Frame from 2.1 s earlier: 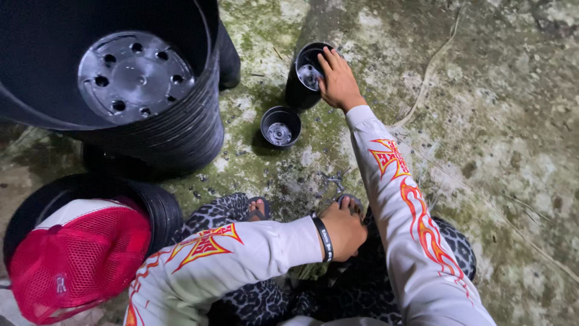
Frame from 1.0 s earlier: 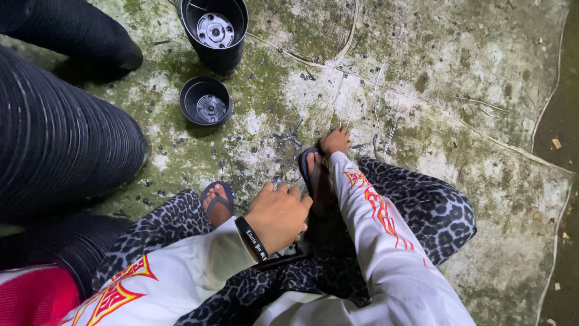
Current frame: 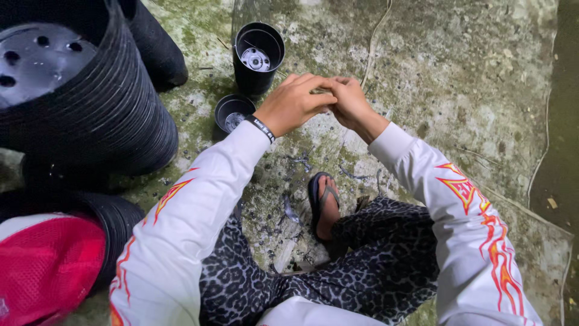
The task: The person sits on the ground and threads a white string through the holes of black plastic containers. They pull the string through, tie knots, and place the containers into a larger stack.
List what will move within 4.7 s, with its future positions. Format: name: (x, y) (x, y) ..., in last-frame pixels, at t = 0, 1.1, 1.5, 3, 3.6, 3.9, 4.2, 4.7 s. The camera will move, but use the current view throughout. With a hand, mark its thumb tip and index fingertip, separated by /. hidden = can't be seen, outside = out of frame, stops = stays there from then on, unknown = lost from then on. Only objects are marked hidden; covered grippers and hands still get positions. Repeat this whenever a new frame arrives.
bunch of thin white wires: (333, 89) (316, 79) (309, 83) (315, 96) stops
left hand: (329, 112)/(336, 100) (308, 81)/(311, 70) (299, 70)/(301, 62) (312, 105)/(314, 82) (314, 104)/(317, 95) (314, 106)/(311, 110) (312, 105)/(312, 107) (304, 101)/(301, 99)
right hand: (323, 79)/(318, 82) (318, 85)/(317, 85) (312, 104)/(312, 107) (316, 90)/(316, 94) (318, 88)/(317, 88) (324, 90)/(319, 88) stops

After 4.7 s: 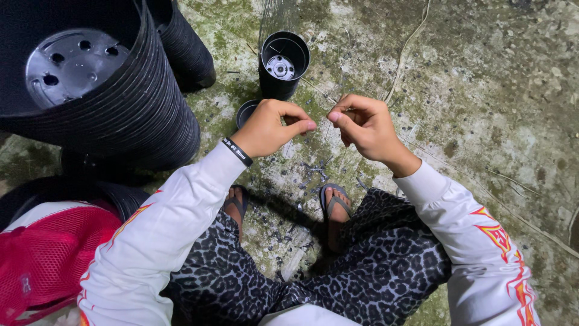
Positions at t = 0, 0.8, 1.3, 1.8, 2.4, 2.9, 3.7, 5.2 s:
left hand: (313, 128)/(311, 125) (323, 133)/(330, 112) (327, 135)/(336, 117) (310, 120)/(329, 97) (319, 114)/(322, 115) (317, 113)/(321, 116) (327, 125)/(326, 123) (329, 131)/(328, 128)
right hand: (333, 116)/(333, 119) (341, 116)/(344, 102) (333, 125)/(341, 117) (328, 126)/(330, 127) (327, 130)/(331, 130) (335, 122)/(339, 124) (345, 104)/(346, 107) (338, 117)/(340, 113)

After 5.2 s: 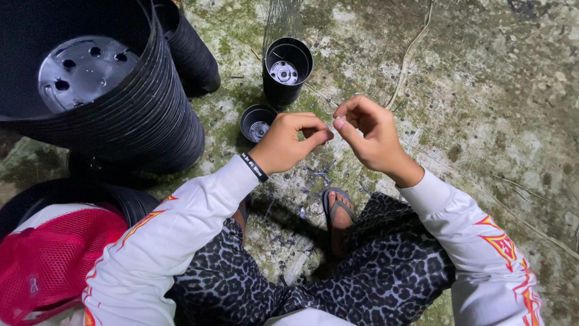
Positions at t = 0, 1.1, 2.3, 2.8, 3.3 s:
bunch of thin white wires: (333, 129) (333, 128) (280, 73) (276, 72) (275, 75)
left hand: (328, 136)/(327, 133) (330, 133)/(324, 128) (254, 38)/(256, 41) (259, 41)/(260, 43) (262, 43)/(263, 45)
right hand: (337, 122)/(338, 118) (336, 114)/(338, 117) (356, 108)/(357, 107) (346, 126)/(344, 132) (336, 129)/(338, 140)

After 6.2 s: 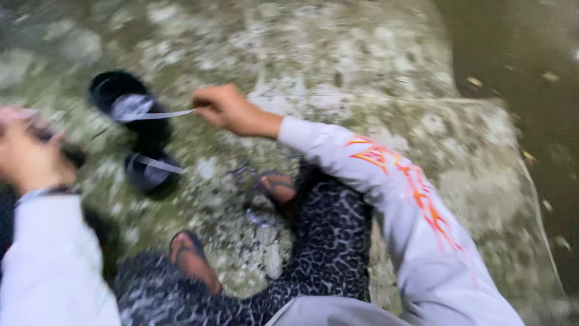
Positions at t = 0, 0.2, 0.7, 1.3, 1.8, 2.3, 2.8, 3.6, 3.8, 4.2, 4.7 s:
bunch of thin white wires: (149, 116) (92, 110) (79, 104) (130, 102) (172, 107) (172, 112) (174, 125) (175, 132) (177, 131) (177, 126) (174, 127)
left hand: (9, 105)/(14, 108) (5, 105)/(12, 106) outside (84, 89)/(91, 90) (174, 113)/(161, 103) (175, 117)/(161, 110) (171, 132)/(150, 131) (171, 138)/(147, 148) (173, 136)/(151, 145) (174, 135)/(155, 134) (176, 135)/(157, 133)
right hand: (197, 114)/(199, 108) (187, 106)/(190, 102) (205, 117)/(205, 120) (190, 107)/(185, 99) (172, 106)/(168, 101) (176, 110)/(173, 107) (181, 125)/(179, 121) (181, 130)/(184, 130) (181, 128)/(185, 128) (180, 121)/(182, 121) (179, 122)/(180, 121)

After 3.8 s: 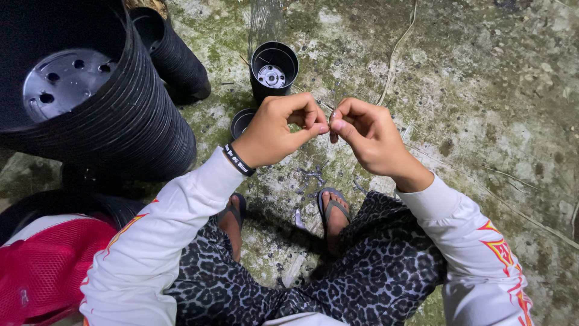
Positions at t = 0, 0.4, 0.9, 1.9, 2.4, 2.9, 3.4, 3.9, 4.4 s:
bunch of thin white wires: (329, 125) (329, 121) (328, 120) (414, 79) (407, 82) (410, 82) (405, 84) (391, 90) (392, 102)
left hand: (324, 127)/(305, 124) (323, 127)/(310, 117) (325, 128)/(313, 117) (262, 82)/(277, 111) (269, 84)/(272, 87) (269, 81)/(273, 73) (264, 80)/(277, 94) (281, 105)/(283, 118) (286, 123)/(299, 129)
right hand: (333, 124)/(334, 125) (334, 118)/(333, 119) (333, 119)/(334, 119) (443, 64)/(438, 74) (440, 68)/(435, 76) (441, 69)/(438, 76) (444, 68)/(440, 75) (447, 67)/(443, 74) (450, 67)/(443, 75)

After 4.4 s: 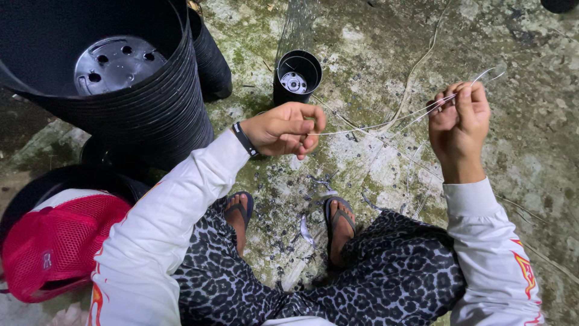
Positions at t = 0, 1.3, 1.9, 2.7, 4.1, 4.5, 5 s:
bunch of thin white wires: (412, 116) (392, 113) (397, 102) (407, 102) (411, 102) stops
left hand: (309, 125)/(321, 132) (299, 150)/(296, 146) (289, 135)/(279, 134) (293, 152)/(299, 148) (300, 149)/(304, 143) (298, 156)/(297, 154) (292, 139)/(292, 135)
right hand: (469, 89)/(461, 96) (435, 90)/(436, 101) (428, 84)/(428, 91) (439, 80)/(433, 88) (439, 83)/(435, 91) (436, 84)/(435, 95) (432, 84)/(431, 99)

